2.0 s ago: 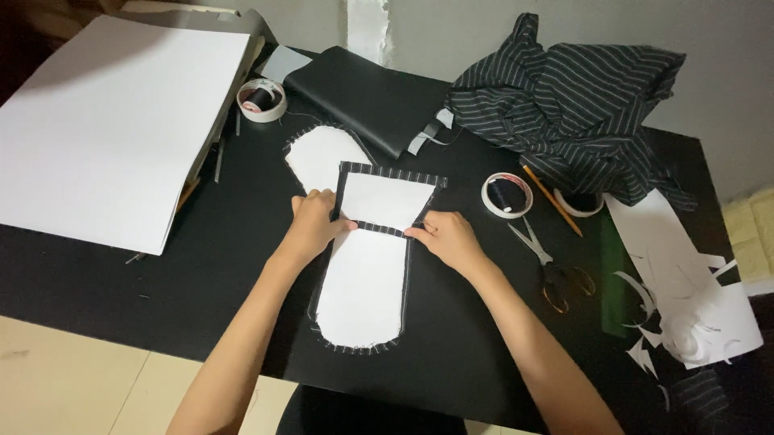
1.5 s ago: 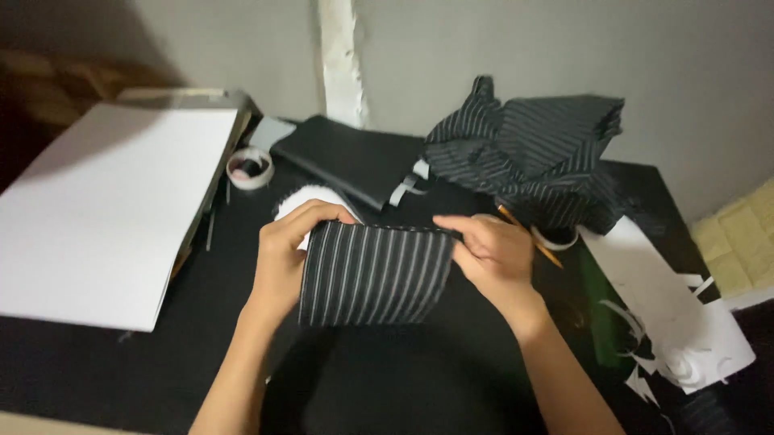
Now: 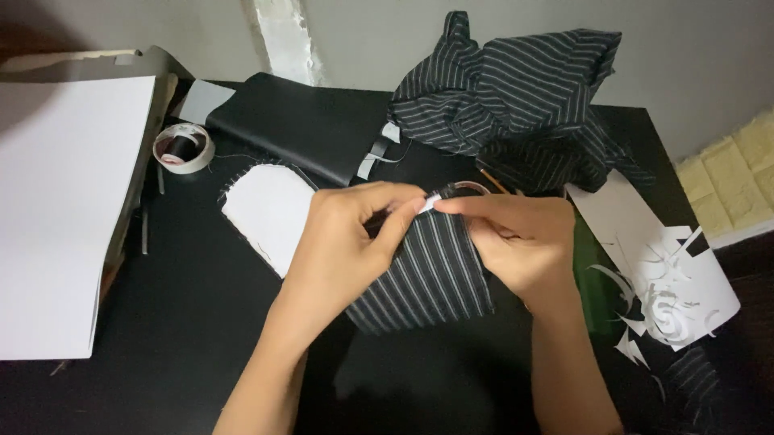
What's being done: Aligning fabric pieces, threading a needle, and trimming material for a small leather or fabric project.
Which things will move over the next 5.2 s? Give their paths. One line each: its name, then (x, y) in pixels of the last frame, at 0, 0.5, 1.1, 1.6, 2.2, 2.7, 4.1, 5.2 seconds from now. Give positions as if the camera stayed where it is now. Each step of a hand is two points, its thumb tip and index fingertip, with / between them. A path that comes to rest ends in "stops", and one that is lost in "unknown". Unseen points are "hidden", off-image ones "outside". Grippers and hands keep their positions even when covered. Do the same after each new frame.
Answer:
rectangular striped fabric piece with white backing: (421, 272) (434, 280) (435, 295) (337, 221) (432, 260) (444, 300) (472, 248) (469, 188)
round-ended striped fabric piece with white backing: hidden hidden hidden hidden hidden hidden (385, 278) (464, 250)
left hand: (424, 206)/(435, 207) (437, 229)/(446, 213) (462, 268)/(456, 204) (456, 259)/(455, 214) (333, 200)/(364, 170) (396, 214)/(403, 188) (376, 175)/(381, 177) (454, 220)/(430, 164)
right hand: (464, 203)/(446, 206) (464, 209)/(463, 203) (463, 219)/(465, 207) (459, 221)/(461, 215) (488, 211)/(496, 197) (514, 195)/(507, 190) (495, 160)/(498, 165) (513, 194)/(516, 195)

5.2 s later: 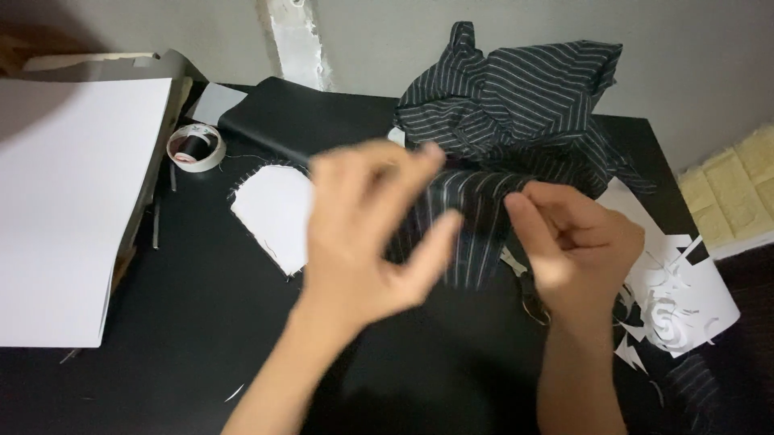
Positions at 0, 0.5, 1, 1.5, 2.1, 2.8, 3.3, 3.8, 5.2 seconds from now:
rectangular striped fabric piece with white backing: (472, 191) (452, 173) (438, 150) (440, 151) (440, 150) (617, 185) (443, 164) (484, 142) (403, 308)
round-ended striped fabric piece with white backing: (466, 251) (416, 258) (427, 219) (430, 211) (429, 217) (436, 237) (440, 251) (410, 273) hidden
left hand: (457, 219)/(435, 166) (370, 231)/(389, 179) (385, 176)/(365, 128) (381, 173)/(370, 158) (373, 173)/(362, 155) (487, 249)/(468, 172) (415, 181)/(420, 184) (387, 187)/(332, 214) (383, 245)/(409, 213)
right hand: (514, 198)/(517, 199) (527, 199)/(529, 206) (531, 177)/(524, 186) (536, 180)/(533, 171) (520, 194)/(527, 193) (459, 252)/(448, 242) (493, 212)/(525, 215) (488, 205)/(561, 233) (486, 228)/(492, 211)

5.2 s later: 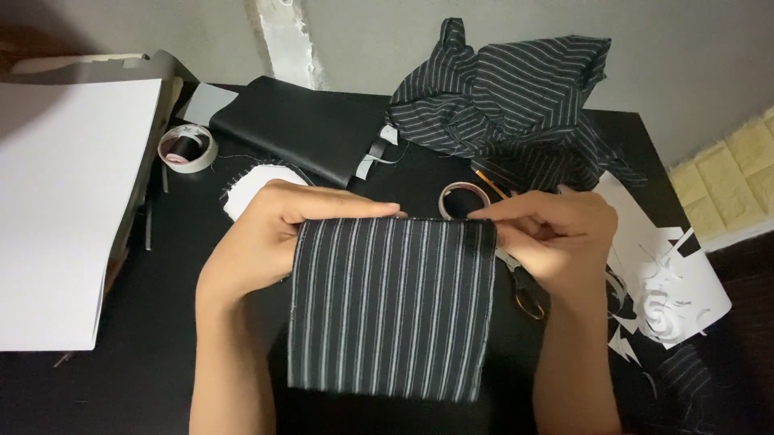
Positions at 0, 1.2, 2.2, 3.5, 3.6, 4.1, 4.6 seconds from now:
rectangular striped fabric piece with white backing: (392, 306) (426, 266) (433, 285) (324, 245) (359, 190) (301, 255) (380, 274)
round-ended striped fabric piece with white backing: hidden hidden hidden hidden hidden (471, 302) (452, 252)
left hand: (369, 243)/(395, 211) (448, 247)/(455, 230) (448, 247)/(455, 235) (423, 229)/(437, 203) (416, 219)/(431, 207) (415, 257)/(412, 275) (394, 249)/(400, 240)
right hand: (475, 224)/(480, 207) (488, 209)/(469, 214) (475, 221)/(472, 213) (462, 215)/(454, 223) (456, 218)/(454, 228) (429, 266)/(444, 259) (464, 219)/(465, 192)

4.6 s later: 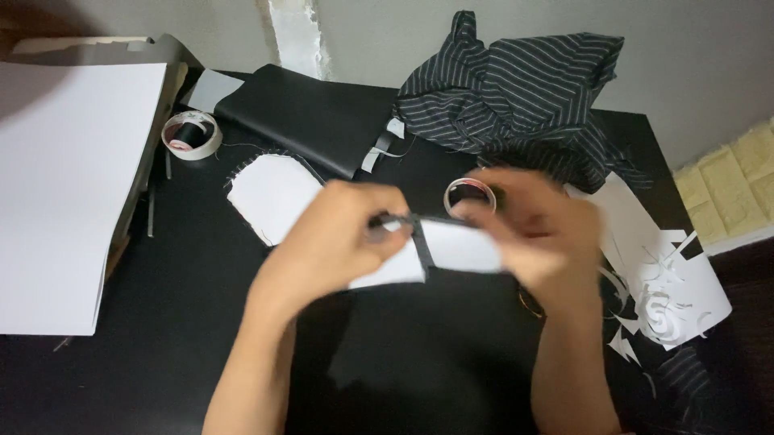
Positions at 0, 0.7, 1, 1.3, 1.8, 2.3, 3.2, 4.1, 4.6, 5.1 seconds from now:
rectangular striped fabric piece with white backing: (389, 266) (404, 266) (409, 302) (395, 316) (386, 329) (386, 326) (367, 325) (381, 318) (384, 324) (389, 325)
round-ended striped fabric piece with white backing: (463, 247) (421, 130) (393, 207) (402, 215) (399, 223) (399, 221) (392, 210) (392, 224) (423, 209) (414, 210)
left hand: (405, 241)/(411, 233) (361, 210)/(343, 222) (362, 275)/(346, 259) (360, 272)/(365, 269) (356, 284)/(358, 286) (357, 280)/(358, 280) (342, 271)/(348, 254) (354, 270)/(360, 263) (358, 272)/(354, 250) (360, 272)/(352, 254)
right hand: (476, 213)/(478, 186) (431, 199)/(446, 218) (430, 250)/(447, 218) (436, 270)/(431, 265) (437, 287)/(433, 283) (443, 279)/(431, 271) (434, 267)/(427, 264) (443, 274)/(438, 265) (437, 258)/(437, 266) (441, 266)/(439, 273)

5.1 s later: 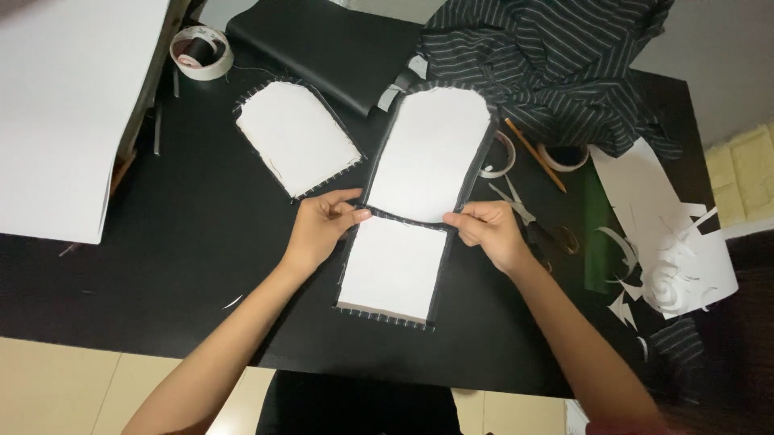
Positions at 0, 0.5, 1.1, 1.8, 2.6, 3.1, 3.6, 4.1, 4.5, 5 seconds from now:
rectangular striped fabric piece with white backing: (392, 269) (389, 272) hidden hidden (431, 181) (429, 180) (405, 134) (448, 162) (461, 130) hidden
round-ended striped fabric piece with white backing: (429, 155) (431, 148) (415, 240) (424, 249) (431, 232) (421, 234) (392, 169) (427, 209) (432, 177) (448, 181)
left hand: (367, 214)/(360, 196) (366, 217)/(360, 208) (356, 195)/(379, 197) (328, 210)/(333, 200) (387, 215)/(376, 194) (364, 199)/(362, 189) (352, 140)/(316, 79) (425, 170)/(438, 157) (444, 121)/(450, 132) (453, 118)/(470, 118)
right hand: (450, 217)/(447, 224) (454, 222)/(453, 226) (483, 185)/(471, 200) (468, 189)/(474, 185) (507, 195)/(514, 190) (493, 203)/(506, 184) (456, 170)/(478, 184) (445, 177)/(458, 179) (478, 163)/(480, 135) (533, 137)/(519, 147)

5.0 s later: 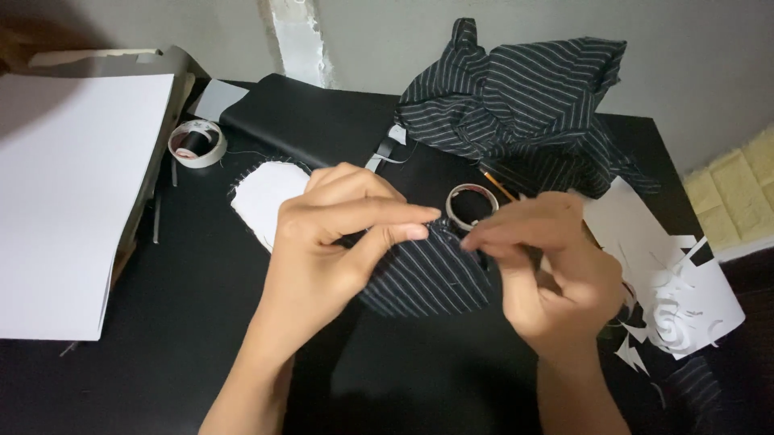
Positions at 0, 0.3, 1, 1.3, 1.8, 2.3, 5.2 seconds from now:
round-ended striped fabric piece with white backing: (423, 278) (432, 262) (437, 265) (439, 269) (447, 279) (448, 283) (383, 221)
left hand: (422, 220)/(436, 220) (435, 221)/(442, 218) (437, 221)/(445, 217) (439, 223)/(444, 219) (447, 229)/(452, 229) (453, 234)/(455, 233) (355, 150)/(373, 158)
right hand: (499, 224)/(488, 235) (497, 204)/(486, 217) (479, 216)/(478, 222) (479, 221)/(477, 226) (481, 221)/(474, 233) (475, 225)/(469, 238) outside/(758, 174)

